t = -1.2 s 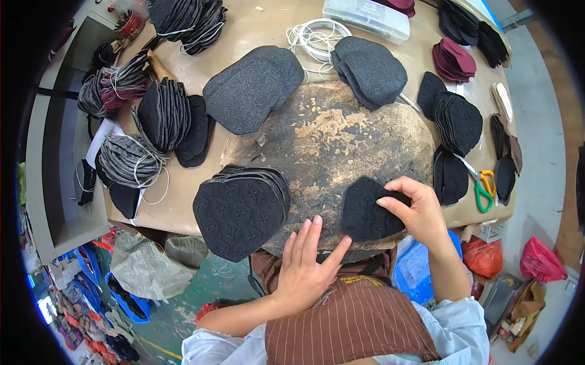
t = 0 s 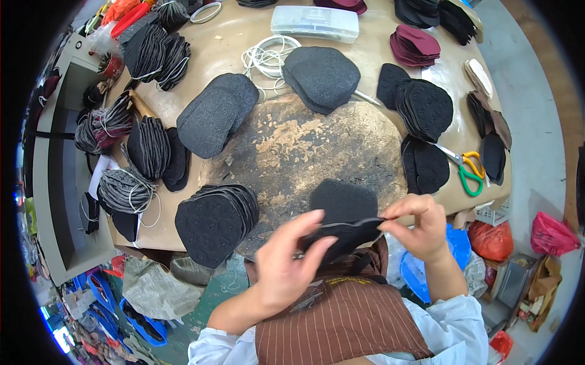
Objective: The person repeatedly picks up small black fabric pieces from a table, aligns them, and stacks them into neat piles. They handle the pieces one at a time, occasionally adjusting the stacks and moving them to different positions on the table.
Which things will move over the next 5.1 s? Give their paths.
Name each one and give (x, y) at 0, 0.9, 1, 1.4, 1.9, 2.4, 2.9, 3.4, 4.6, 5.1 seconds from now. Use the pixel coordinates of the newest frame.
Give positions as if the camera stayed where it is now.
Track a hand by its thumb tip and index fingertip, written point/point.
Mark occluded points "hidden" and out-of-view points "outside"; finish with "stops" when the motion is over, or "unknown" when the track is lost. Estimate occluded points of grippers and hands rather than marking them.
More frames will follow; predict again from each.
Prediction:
stack of black embossed fabric pieces: (216, 222) (216, 222) (216, 222) (216, 222) (216, 222) (216, 222) (216, 222) (216, 222) (251, 226) (240, 196)
black embossed fabric piece: (343, 238) (205, 210) (205, 210) (205, 210) (205, 210) (205, 210) (205, 210) hidden hidden hidden
black embossed fabric piece: (427, 166) (438, 174) (445, 167) (406, 214) (346, 211) (347, 208) (350, 210) (298, 260) hidden hidden
left hand: (319, 244)/(292, 203) (330, 268)/(328, 238) (330, 268)/(329, 237) (327, 267)/(327, 239) (326, 271)/(325, 242) (345, 272)/(335, 223) (356, 244)/(351, 198) (263, 265)/(208, 211) (270, 263)/(188, 215) (252, 222)/(191, 164)
right hand: (387, 221)/(399, 210) (458, 175)/(465, 165) (463, 167)/(466, 161) (423, 197)/(420, 188) (359, 198)/(360, 190) (359, 199)/(361, 192) (371, 203)/(381, 202) (334, 237)/(329, 196) (287, 255)/(247, 181) (293, 249)/(276, 155)

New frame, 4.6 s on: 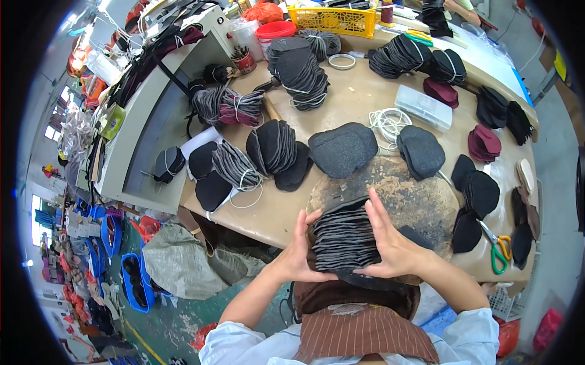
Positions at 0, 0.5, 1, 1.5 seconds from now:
stack of black embossed fabric pieces: (346, 237) (353, 211) (359, 92) (347, 92)
dark grey backing piece: (416, 238) (412, 244) (408, 248) (395, 256)
left hand: (336, 276)/(303, 209) (347, 235)/(321, 174) (358, 82)/(356, 92) (394, 263)/(393, 207)
right hand: (359, 270)/(367, 201) (372, 263)/(391, 192) (421, 253)/(428, 235) (398, 257)/(404, 243)

